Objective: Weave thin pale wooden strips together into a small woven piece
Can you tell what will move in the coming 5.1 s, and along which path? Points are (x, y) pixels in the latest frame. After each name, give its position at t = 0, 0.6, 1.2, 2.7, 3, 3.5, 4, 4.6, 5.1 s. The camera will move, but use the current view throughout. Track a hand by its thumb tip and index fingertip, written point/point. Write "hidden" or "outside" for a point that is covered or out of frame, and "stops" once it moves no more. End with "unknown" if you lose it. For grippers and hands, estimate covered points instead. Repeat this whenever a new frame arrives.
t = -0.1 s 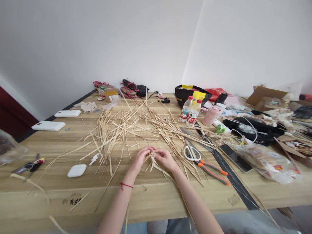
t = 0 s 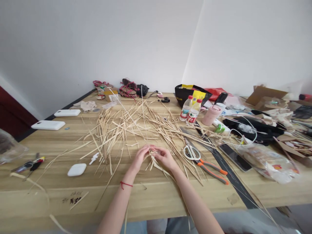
small woven piece of pale wooden strips: (152, 156) (156, 152) (158, 151) (157, 154) (159, 151) (162, 149) (156, 152) stops
left hand: (149, 149)/(155, 152) (153, 150)/(153, 148) (152, 149)/(152, 151) (154, 151)/(154, 149) (151, 153)/(155, 148) (150, 152)/(155, 149) (154, 151)/(153, 150) stops
right hand: (153, 156)/(151, 149) (157, 152)/(157, 148) (159, 150)/(159, 145) (157, 153)/(157, 144) (159, 150)/(159, 142) (163, 148)/(163, 142) (157, 152)/(156, 147) (156, 152)/(156, 151) (156, 152)/(156, 150)

